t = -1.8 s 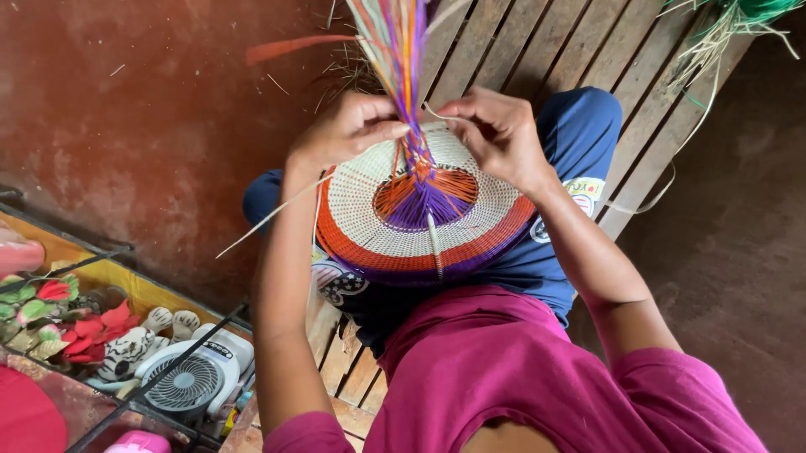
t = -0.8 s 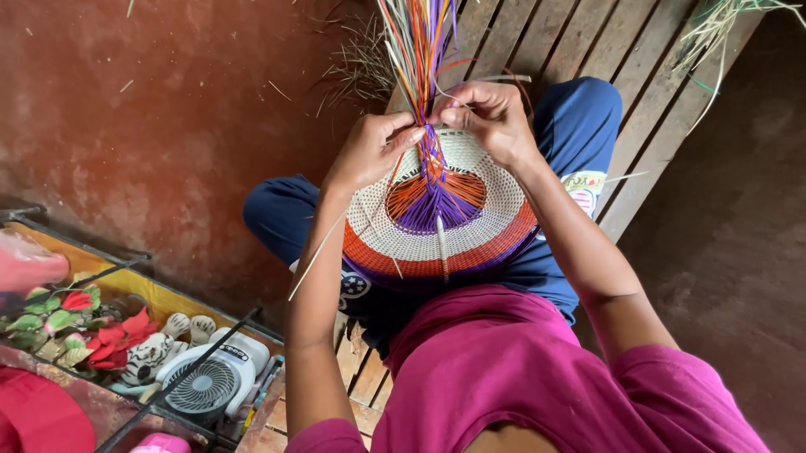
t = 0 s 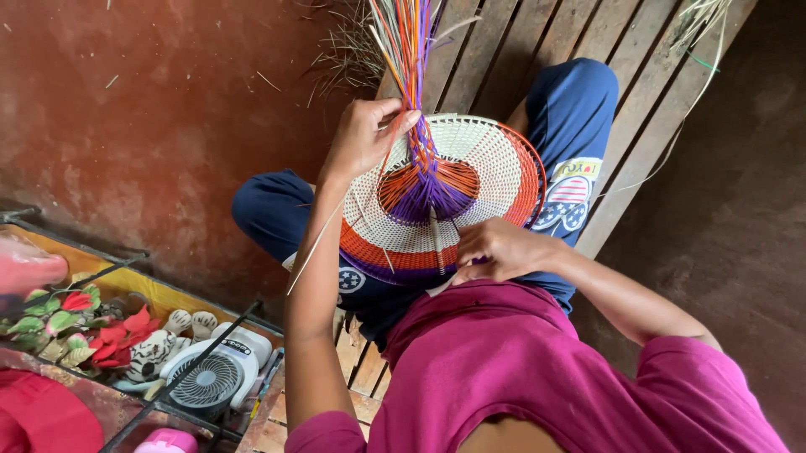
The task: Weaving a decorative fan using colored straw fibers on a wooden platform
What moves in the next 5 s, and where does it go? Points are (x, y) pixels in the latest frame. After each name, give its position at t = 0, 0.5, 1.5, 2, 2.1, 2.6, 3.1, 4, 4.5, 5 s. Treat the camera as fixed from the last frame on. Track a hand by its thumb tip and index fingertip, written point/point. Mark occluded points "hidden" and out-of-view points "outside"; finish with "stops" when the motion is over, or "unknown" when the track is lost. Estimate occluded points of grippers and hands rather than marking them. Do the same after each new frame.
woven straw fan (white, orange and purple) with fiber bundle handle: (431, 189) (434, 193) (434, 194) (432, 193) (432, 192) (437, 192) (438, 186) (434, 152) (431, 160) (434, 161)
left hand: (414, 118)/(415, 124) (417, 115)/(389, 144) (417, 115)/(392, 145) (424, 126)/(419, 128) (425, 128)/(412, 135) (434, 131)/(432, 111) (444, 106)/(434, 115) (416, 84)/(437, 73) (422, 94)/(427, 85) (422, 95)/(420, 95)
right hand: (453, 269)/(459, 272) (431, 102)/(432, 102) (416, 104)/(429, 100) (425, 114)/(423, 104) (425, 116)/(426, 109) (445, 92)/(422, 109) (462, 218)/(464, 198) (490, 106)/(470, 118) (447, 66)/(422, 61) (419, 53)/(427, 64)

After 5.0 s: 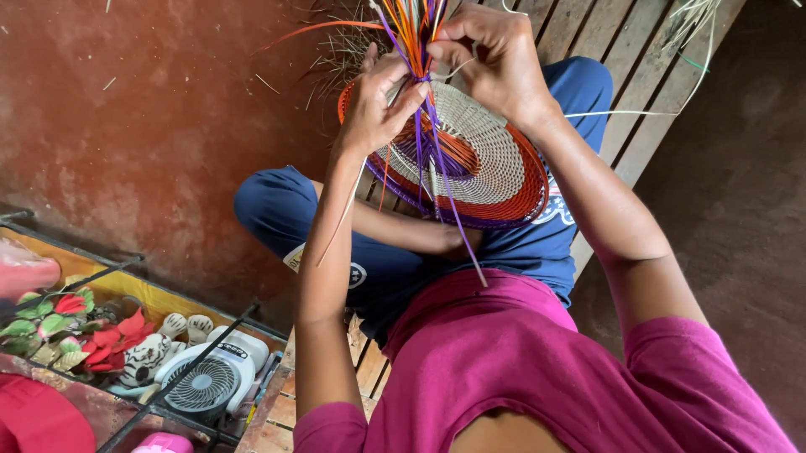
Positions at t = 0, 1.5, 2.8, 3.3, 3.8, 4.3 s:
woven straw fan (white, orange and purple) with fiber bundle handle: (437, 151) (431, 163) (406, 178) (412, 174) stops
left hand: (426, 86)/(423, 88) (405, 93)/(415, 90) (369, 113)/(383, 100) (382, 117)/(397, 104) (387, 111)/(400, 99) (387, 106)/(396, 90)
right hand: (424, 43)/(432, 54) (425, 56)/(425, 41) (374, 103)/(372, 97) (396, 66)/(402, 78) (392, 45)/(404, 61) (375, 77)/(387, 71)

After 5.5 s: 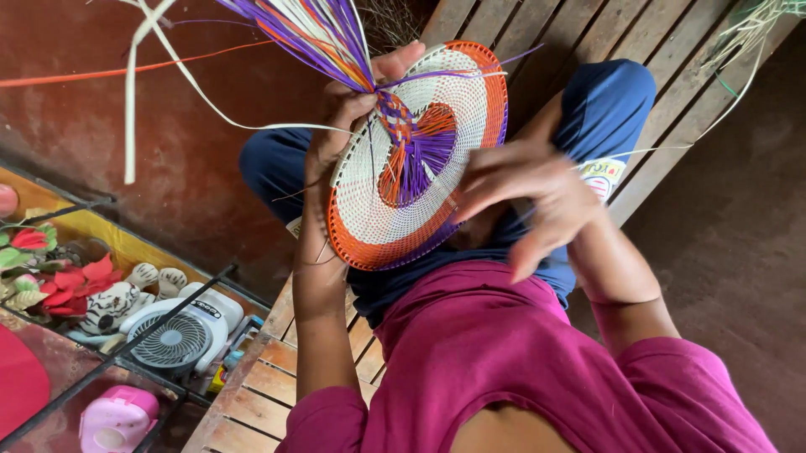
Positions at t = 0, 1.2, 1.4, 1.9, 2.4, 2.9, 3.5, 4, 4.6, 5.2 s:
woven straw fan (white, orange and purple) with fiber bundle handle: (416, 154) (428, 169) (427, 169) (430, 174) (434, 179) (433, 178) (435, 176) (434, 173) (425, 173) (424, 174)
left hand: (376, 100)/(400, 81) (386, 127)/(385, 81) (386, 130)/(389, 111) (378, 127)/(365, 138) (384, 133)/(377, 145) (390, 142)/(392, 133) (391, 134)/(392, 119) (394, 134)/(392, 108) (383, 129)/(383, 75) (385, 130)/(387, 78)
right hand: (509, 271)/(458, 216) (374, 111)/(386, 104) (388, 93)/(385, 104) (378, 114)/(382, 115) (383, 124)/(396, 124) (386, 125)/(398, 121) (399, 115)/(390, 124) (396, 121)/(403, 120) (433, 176)/(437, 174) (441, 188)/(450, 188)

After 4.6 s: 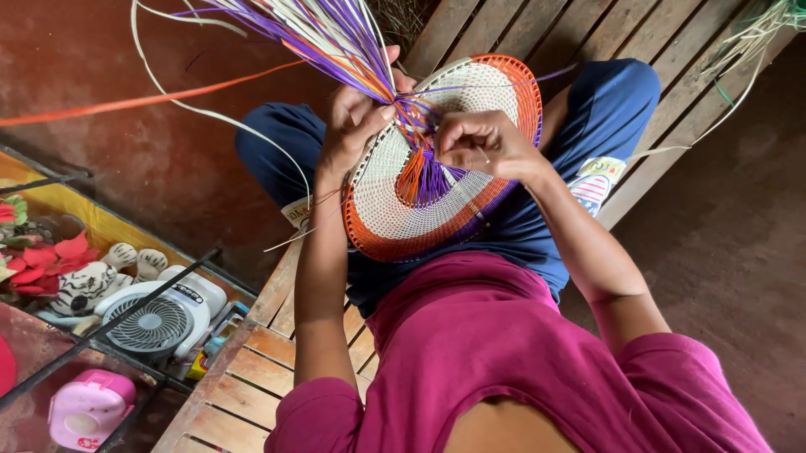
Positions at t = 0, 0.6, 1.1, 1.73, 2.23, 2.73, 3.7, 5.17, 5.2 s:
woven straw fan (white, orange and purple) with fiber bundle handle: (432, 159) (433, 159) (433, 151) (320, 195) (326, 185) (407, 93) (380, 146) (345, 168) (344, 168)
left hand: (393, 109)/(394, 53) (394, 111)/(399, 57) (371, 76)/(363, 68) (181, 187)/(161, 187) (168, 125)/(156, 123) outside (486, 40)/(459, 57) (440, 75)/(431, 82) (442, 71)/(430, 83)
right hand: (440, 162)/(444, 161) (451, 174)/(459, 175) (547, 147)/(512, 135) (375, 57)/(374, 39) (369, 62)/(364, 55) outside outside outside/(512, 18) outside/(505, 16)

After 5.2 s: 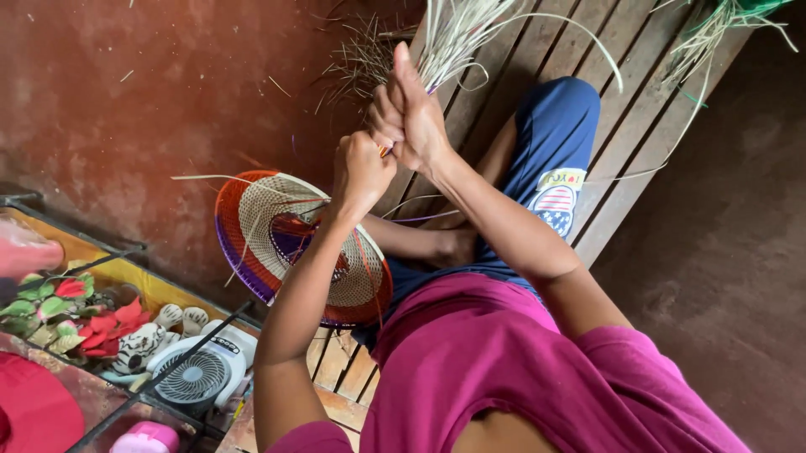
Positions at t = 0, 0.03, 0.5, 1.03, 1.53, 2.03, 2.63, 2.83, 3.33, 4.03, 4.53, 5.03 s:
woven straw fan (white, orange and purple) with fiber bundle handle: (302, 245) (301, 245) (295, 264) (239, 240) (184, 252) (257, 297) (267, 307) (270, 306) (273, 301) (305, 266) (297, 258) (305, 278)
left hand: (384, 151)/(378, 157) (385, 148)/(377, 158) (345, 98)/(318, 131) (383, 156)/(364, 170) (353, 153)/(336, 172) (327, 139)/(301, 162) (329, 135)/(294, 157) (334, 135)/(299, 158) (343, 138)/(307, 159) (350, 100)/(321, 129) (395, 149)/(376, 162) (400, 160)/(402, 150)
right hand: (400, 53)/(408, 115) (395, 59)/(403, 113) (432, 72)/(424, 51) (449, 52)/(402, 44) (543, 10)/(530, 19) outside (357, 134)/(356, 100) (355, 130)/(351, 121) (366, 118)/(351, 111) (371, 166)/(371, 165) (376, 171)/(381, 161) (394, 173)/(375, 155)

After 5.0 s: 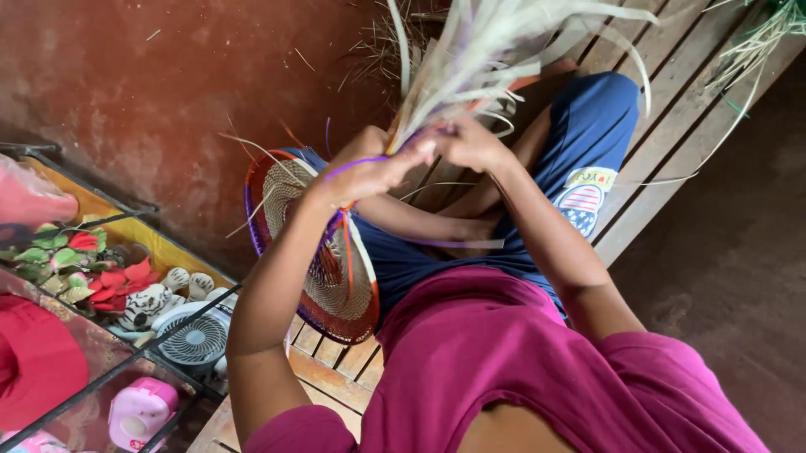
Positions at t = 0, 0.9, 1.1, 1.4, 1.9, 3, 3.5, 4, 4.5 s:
woven straw fan (white, orange and purple) with fiber bundle handle: (322, 252) (333, 231) (332, 216) (331, 213) (334, 223) (348, 211) stops
left hand: (433, 142)/(436, 133) (445, 145)/(451, 135) (445, 120)/(422, 111) (431, 102)/(433, 122) (441, 96)/(448, 162) (427, 110)/(453, 79) (431, 113)/(440, 91) (429, 109)/(434, 85) (432, 106)/(432, 92)
right hand: (422, 157)/(405, 137) (439, 116)/(434, 121) (449, 124)/(462, 144) (443, 142)/(447, 145) (452, 123)/(452, 124) (453, 128)/(460, 118) (445, 118)/(452, 116) (432, 118)/(439, 120) (447, 105)/(447, 108)

